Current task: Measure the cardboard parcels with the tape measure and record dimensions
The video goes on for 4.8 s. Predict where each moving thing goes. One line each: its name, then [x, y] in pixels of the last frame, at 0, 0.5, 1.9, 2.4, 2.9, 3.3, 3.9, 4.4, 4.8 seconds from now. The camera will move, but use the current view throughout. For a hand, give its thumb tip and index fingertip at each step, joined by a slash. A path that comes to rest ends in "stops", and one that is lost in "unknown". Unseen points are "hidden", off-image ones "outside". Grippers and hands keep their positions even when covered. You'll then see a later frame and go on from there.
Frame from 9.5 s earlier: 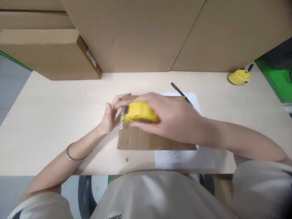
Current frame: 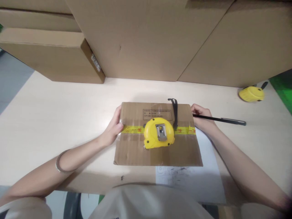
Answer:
yellow tape measure with black strap: [159, 133] [159, 133] [159, 133] [159, 133] [159, 133] [158, 134] [163, 100] [135, 125] [225, 122]
black pen: [219, 120] [219, 118] [219, 123] [221, 119] [197, 125] hidden hidden hidden hidden
right hand: [183, 115]/[193, 116] [182, 115]/[193, 116] [184, 118]/[193, 118] [183, 115]/[193, 117] [187, 121]/[197, 128] [155, 155]/[155, 111] [150, 110]/[149, 100] [131, 136]/[120, 121] [214, 127]/[206, 118]

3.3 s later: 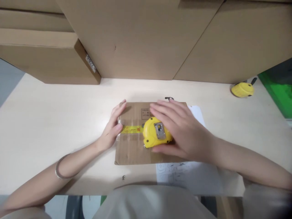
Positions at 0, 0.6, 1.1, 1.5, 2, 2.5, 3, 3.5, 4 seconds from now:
yellow tape measure with black strap: [157, 132] [161, 99] [133, 125] [220, 118] [209, 115] [143, 126] [195, 171] [183, 153] [179, 139]
left hand: [122, 127]/[125, 105] [115, 122]/[129, 110] [116, 123]/[127, 111] [122, 127]/[128, 111] [122, 127]/[128, 111] [118, 117]/[129, 108] [163, 168]/[164, 135] [142, 150]/[169, 160] [150, 162]/[183, 161]
right hand: [155, 153]/[153, 110] [149, 109]/[147, 99] [130, 135]/[119, 121] [209, 123]/[202, 114] [197, 129]/[185, 111] [137, 137]/[125, 118] [201, 169]/[185, 175] [184, 155]/[179, 162] [182, 138]/[173, 145]

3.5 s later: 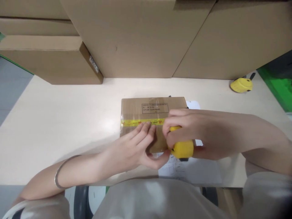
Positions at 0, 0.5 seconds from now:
yellow tape measure with black strap: [182, 145] [178, 132]
left hand: [143, 142]/[168, 150] [150, 153]/[181, 150]
right hand: [181, 145]/[177, 150] [180, 129]/[172, 135]

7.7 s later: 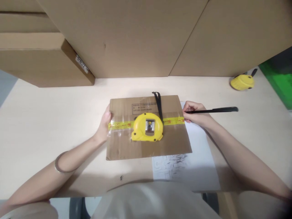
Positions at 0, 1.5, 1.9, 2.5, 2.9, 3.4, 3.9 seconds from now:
yellow tape measure with black strap: [147, 127] [147, 127] [147, 127] [147, 127] [147, 127] [122, 117] [163, 113]
black pen: [211, 111] [212, 113] [212, 112] [191, 123] hidden hidden hidden
right hand: [176, 115]/[185, 113] [177, 115]/[186, 114] [177, 115]/[186, 115] [179, 123]/[195, 128] [173, 127]/[168, 103] [117, 133]/[108, 107] [158, 125]/[151, 105]

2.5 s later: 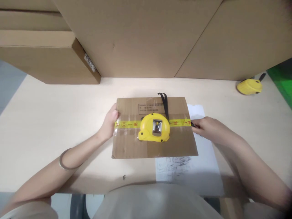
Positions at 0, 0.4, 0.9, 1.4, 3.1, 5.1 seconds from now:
yellow tape measure with black strap: [154, 128] [154, 128] [129, 115] [169, 114] hidden hidden
black pen: [195, 125] hidden hidden hidden hidden [196, 140]
left hand: [115, 109]/[126, 102] [118, 112]/[128, 106] [101, 106]/[127, 105] [119, 118]/[128, 107] [123, 132]/[130, 117] [112, 113]/[110, 99]
right hand: [183, 125]/[200, 130] [181, 127]/[176, 103] [125, 131]/[117, 105] [165, 125]/[159, 105] unknown

